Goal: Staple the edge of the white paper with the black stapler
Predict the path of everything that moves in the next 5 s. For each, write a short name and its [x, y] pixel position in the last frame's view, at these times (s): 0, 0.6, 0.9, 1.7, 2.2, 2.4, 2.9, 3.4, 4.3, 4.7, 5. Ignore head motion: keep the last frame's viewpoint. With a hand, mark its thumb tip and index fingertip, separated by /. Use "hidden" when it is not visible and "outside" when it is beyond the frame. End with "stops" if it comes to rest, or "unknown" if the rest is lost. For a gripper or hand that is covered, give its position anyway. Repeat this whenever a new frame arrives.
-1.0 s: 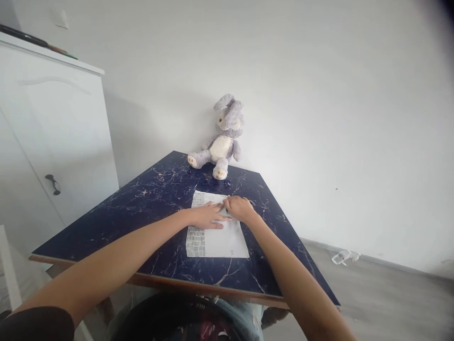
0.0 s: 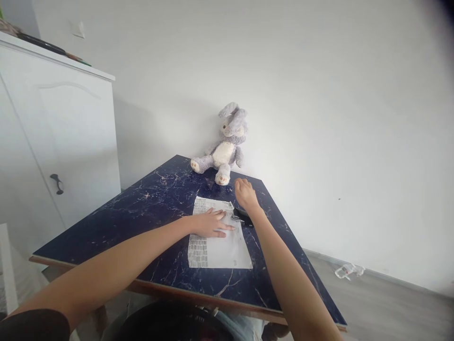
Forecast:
black stapler: [243, 217] [244, 217] [248, 213] [220, 214] [267, 232] [270, 234] [208, 214] [207, 218] [232, 216] stops
white printed paper: [218, 233] [216, 234] [215, 234] [214, 234] [256, 248] [258, 249] [190, 228] [193, 232] [224, 233] stops
right hand: [237, 185]/[233, 188] [230, 205]/[230, 205] [243, 220]/[244, 214] [221, 219]/[221, 214] [266, 230]/[264, 222] [265, 217]/[261, 210] [197, 202]/[194, 197] [207, 217]/[200, 214] [231, 215]/[227, 209] [247, 221]/[233, 211] [239, 225]/[231, 213]

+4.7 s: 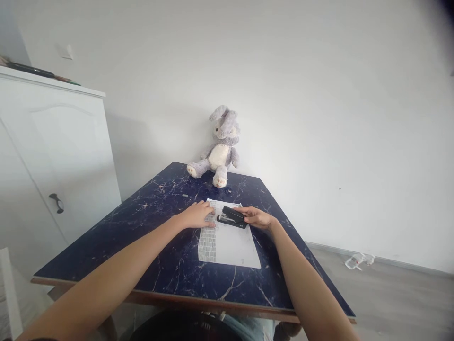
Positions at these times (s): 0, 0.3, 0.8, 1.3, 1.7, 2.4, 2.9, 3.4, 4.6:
black stapler: [232, 217] [229, 217] [223, 204] [225, 211] [226, 212] [226, 212] [224, 212] stops
left hand: [216, 227]/[215, 216] [215, 225]/[213, 213] [210, 194]/[210, 194] [204, 192]/[204, 189] [215, 200]/[216, 199] [200, 198]/[204, 198] [211, 209]/[214, 208] [210, 214]/[213, 214] [210, 207]/[215, 204]
right hand: [246, 221]/[232, 212] [238, 225]/[229, 214] [228, 210]/[217, 205] [223, 213]/[227, 211] [230, 202]/[224, 199] [243, 199]/[240, 198] [223, 216]/[221, 203] stops

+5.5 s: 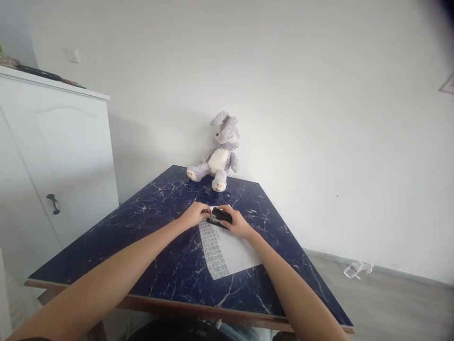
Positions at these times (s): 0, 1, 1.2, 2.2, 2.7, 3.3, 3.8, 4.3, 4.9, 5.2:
black stapler: [221, 218] [220, 219] [221, 218] [254, 214] [244, 218] [241, 214] [241, 220] [224, 213] [256, 220] [252, 221]
white printed paper: [226, 241] [226, 241] [226, 241] [224, 239] [213, 233] [215, 233] [214, 233] [215, 254] [260, 255] [255, 255]
left hand: [210, 215]/[212, 218] [210, 217]/[211, 214] [207, 217]/[209, 215] [216, 232]/[220, 228] [213, 232]/[226, 229] [213, 233]/[224, 231] [213, 232]/[221, 231] [219, 240]/[229, 244] [217, 230]/[225, 231] [199, 195]/[204, 194]
right hand: [223, 222]/[218, 210] [222, 222]/[218, 209] [222, 222]/[217, 209] [253, 215]/[250, 207] [240, 222]/[235, 213] [225, 210]/[222, 207] [240, 227]/[241, 222] [223, 212]/[227, 214] [259, 209]/[258, 217] [251, 207]/[245, 215]

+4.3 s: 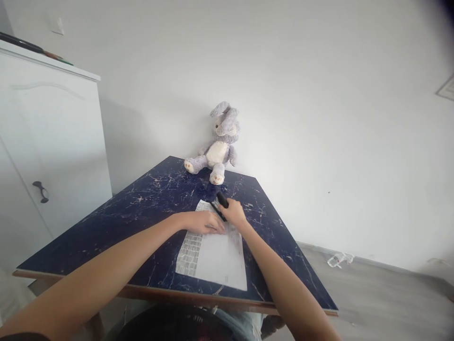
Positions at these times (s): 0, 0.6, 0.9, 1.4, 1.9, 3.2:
black stapler: [221, 207] [252, 214] [248, 215] [182, 197] [170, 193] [208, 224]
white printed paper: [212, 245] [255, 247] [251, 247] [173, 230] [164, 225] [204, 237]
left hand: [217, 232]/[226, 236] [216, 222]/[223, 224] [198, 188]/[203, 187] [120, 166]/[119, 174] [118, 163]/[119, 176] [185, 187]/[185, 190]
right hand: [220, 205]/[225, 208] [257, 203]/[255, 211] [249, 201]/[242, 209] [186, 186]/[182, 191] [165, 194]/[167, 186] [210, 230]/[204, 220]

